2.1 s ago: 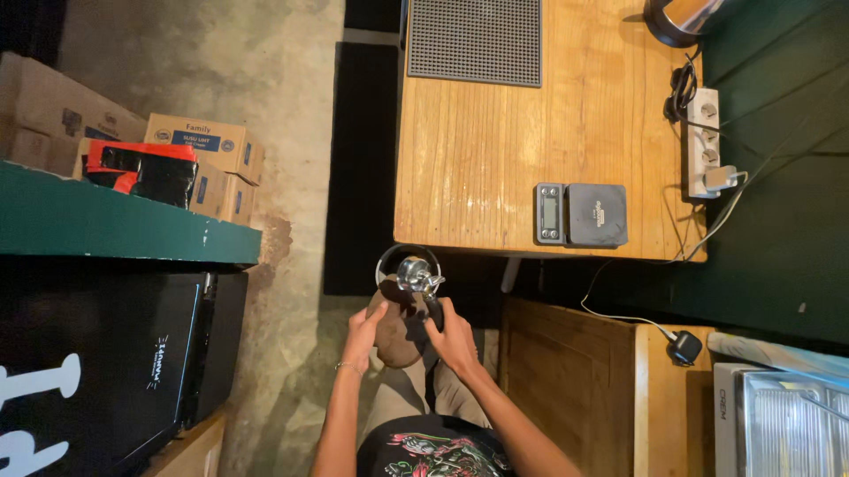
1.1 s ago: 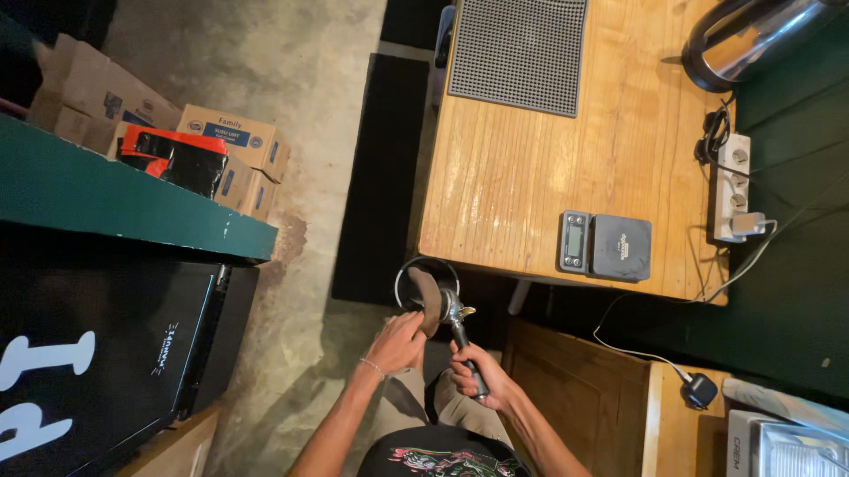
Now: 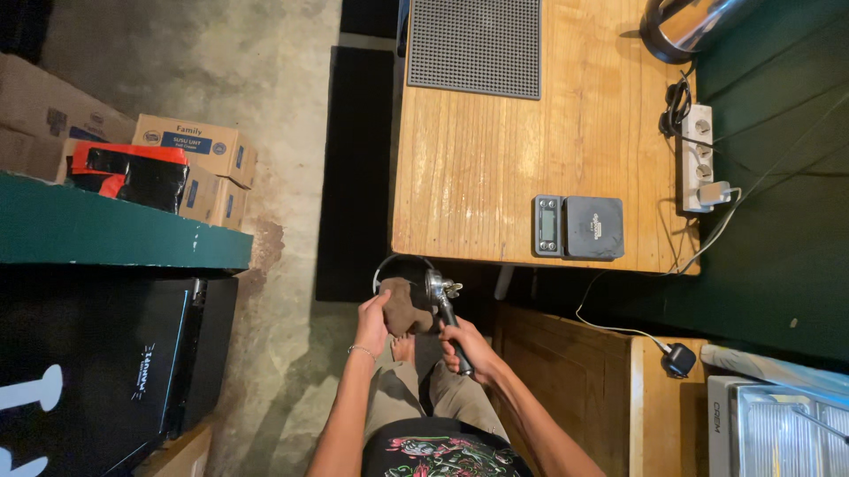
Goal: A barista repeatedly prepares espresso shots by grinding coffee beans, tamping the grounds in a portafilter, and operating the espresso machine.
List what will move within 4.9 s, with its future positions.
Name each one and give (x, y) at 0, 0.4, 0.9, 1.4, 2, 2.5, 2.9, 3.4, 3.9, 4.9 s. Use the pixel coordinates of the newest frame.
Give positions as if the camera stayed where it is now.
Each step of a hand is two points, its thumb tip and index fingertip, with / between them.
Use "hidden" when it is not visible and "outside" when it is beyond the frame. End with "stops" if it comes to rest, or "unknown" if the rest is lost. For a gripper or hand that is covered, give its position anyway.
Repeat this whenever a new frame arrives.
brown cleaning cloth: (403, 307) (405, 296) (411, 320) (398, 318) (406, 321) (414, 306) (406, 336) (405, 330) (402, 318) (396, 304)
steel portafilter with black handle: (442, 301) (434, 308) (430, 307) (433, 307) (433, 311) (438, 309) (428, 306) (450, 306) (441, 302) (425, 324)
left hand: (393, 289)/(399, 289) (397, 320)/(406, 311) (405, 305)/(411, 314) (396, 279)/(399, 288) (407, 294)/(401, 296) (402, 319)/(417, 309) (397, 308)/(399, 306) (395, 301)/(399, 297) (395, 302)/(394, 301) (381, 303)/(374, 301)
right hand: (440, 336)/(440, 329) (438, 342)/(438, 332) (425, 348)/(423, 342) (438, 349)/(435, 344) (433, 351)/(438, 345) (438, 345)/(433, 334) (437, 345)/(442, 339) (469, 341)/(468, 327) (448, 342)/(447, 331) (426, 334)/(420, 346)

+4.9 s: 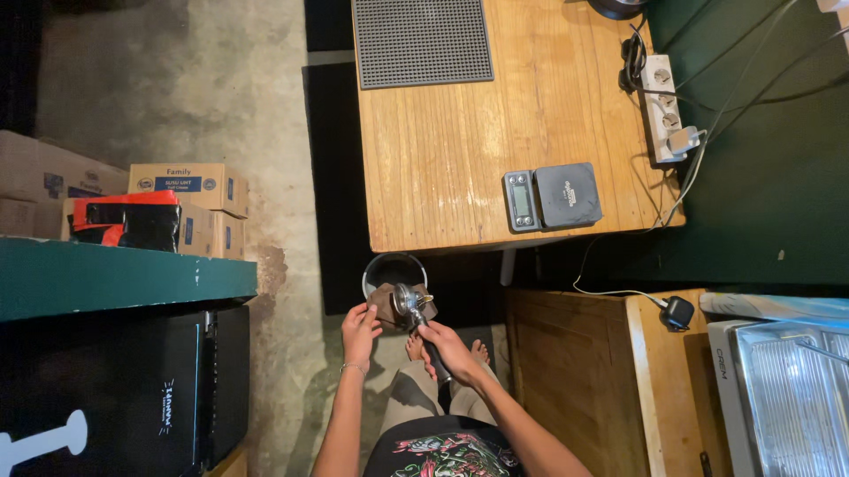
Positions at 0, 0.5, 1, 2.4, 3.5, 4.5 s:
brown cleaning cloth: (390, 303) (397, 303) (394, 303) (415, 315) (389, 317) (396, 338)
steel portafilter with black handle: (415, 317) (436, 318) (434, 313) (510, 382) (419, 311) (413, 316)
left hand: (375, 305)/(369, 305) (374, 304)/(371, 304) (373, 307)/(371, 306) (418, 337)/(421, 327) (384, 316)/(380, 321) (378, 311)/(397, 310)
right hand: (418, 327)/(414, 339) (440, 333)/(436, 341) (441, 328)/(443, 342) (522, 396)/(505, 410) (425, 332)/(433, 329) (423, 336)/(433, 332)

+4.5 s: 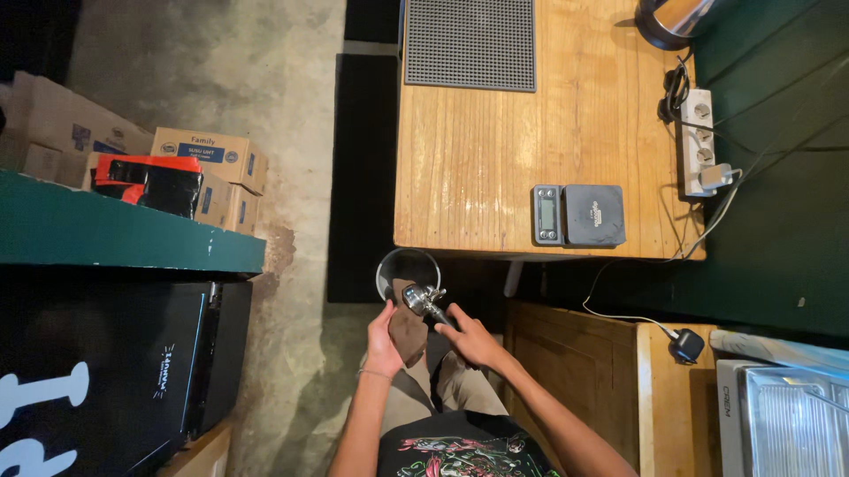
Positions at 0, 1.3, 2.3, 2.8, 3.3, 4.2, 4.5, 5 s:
brown cleaning cloth: (407, 327) (392, 308) (418, 296) (421, 298) (422, 305) (421, 300) (451, 309) (538, 412)
steel portafilter with black handle: (428, 307) (424, 306) (453, 310) (443, 321) (439, 317) (448, 304) (514, 338) outside
left hand: (394, 298)/(411, 300) (389, 298)/(407, 289) (411, 317)/(414, 306) (405, 311)/(403, 294) (413, 302)/(405, 297) (413, 302)/(405, 296) (422, 307)/(422, 295) outside
right hand: (436, 328)/(445, 326) (441, 322)/(446, 318) (465, 324)/(452, 336) (446, 337)/(449, 334) (439, 328)/(434, 338) (450, 318)/(439, 326) (518, 357)/(498, 361) outside

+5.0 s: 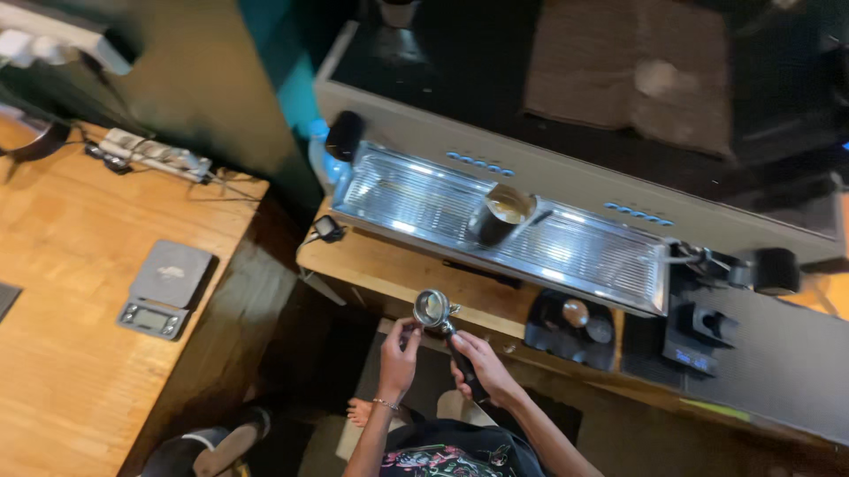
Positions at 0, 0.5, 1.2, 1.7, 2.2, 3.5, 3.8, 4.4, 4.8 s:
steel portafilter with black handle: (443, 323) (580, 256) (620, 249) (637, 254) hidden hidden hidden hidden hidden
steel portafilter with black handle: hidden hidden (759, 214) (759, 214) (770, 224) (768, 320) (768, 321) (761, 323) (755, 321)
left hand: (417, 330)/(421, 325) (533, 295)/(544, 288) (602, 300)/(611, 299) (728, 321)/(741, 311) (723, 309)/(722, 290) (674, 319)/(670, 303) stops
right hand: (451, 337)/(450, 349) (582, 280)/(590, 270) (628, 266)/(638, 255) (764, 276)/(793, 266) (746, 243)/(731, 249) (768, 324)/(765, 318) (772, 323)/(762, 319) (760, 340)/(756, 323) (765, 343)/(755, 337)

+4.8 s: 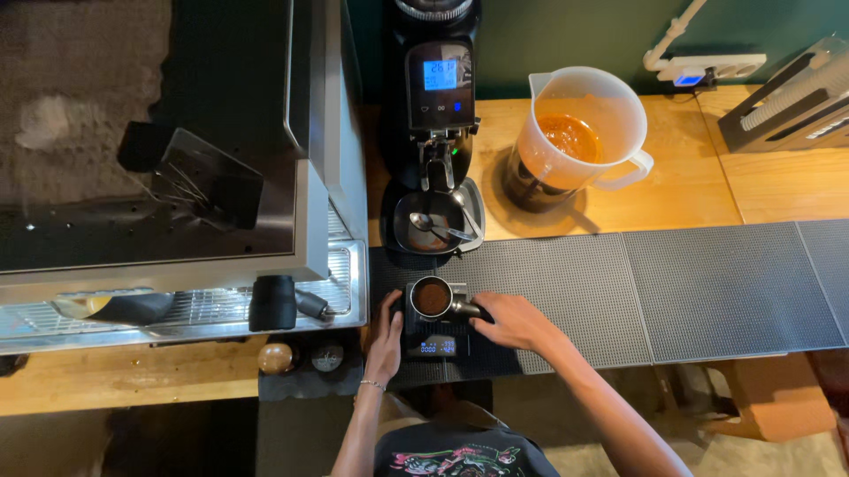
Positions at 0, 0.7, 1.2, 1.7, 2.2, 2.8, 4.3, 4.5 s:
steel portafilter with black handle: (447, 302) (443, 183) (436, 177) stops
left hand: (396, 314)/(401, 294) (392, 287)/(396, 271) stops
right hand: (470, 319)/(475, 310) (437, 217)/(441, 222) (428, 203)/(428, 208) (433, 204)/(429, 211) (433, 204)/(430, 206) (432, 205)/(429, 217) (429, 226)/(426, 231) (431, 225)/(427, 231)

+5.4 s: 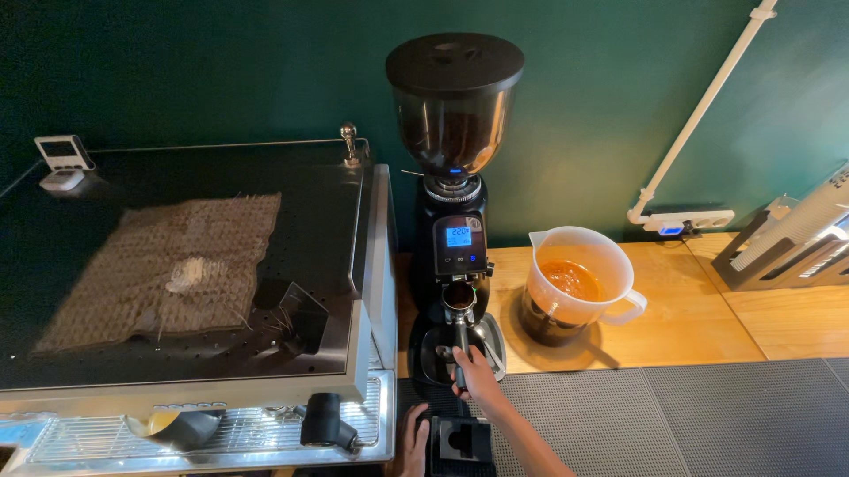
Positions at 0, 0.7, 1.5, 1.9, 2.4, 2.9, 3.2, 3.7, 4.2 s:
steel portafilter with black handle: (460, 313) (462, 330) (481, 439) stops
small metal spoon: (444, 352) (444, 352) (444, 352) (444, 352) (455, 353) (452, 349) (448, 346) (465, 403) (475, 417)
right hand: (456, 348)/(453, 357) (457, 362)/(460, 374) (502, 459)/(498, 449) (493, 455)/(500, 440) (493, 376)/(506, 366) (474, 352)/(480, 345) (469, 347)/(462, 343) (512, 421)/(496, 426) (524, 428)/(508, 433)

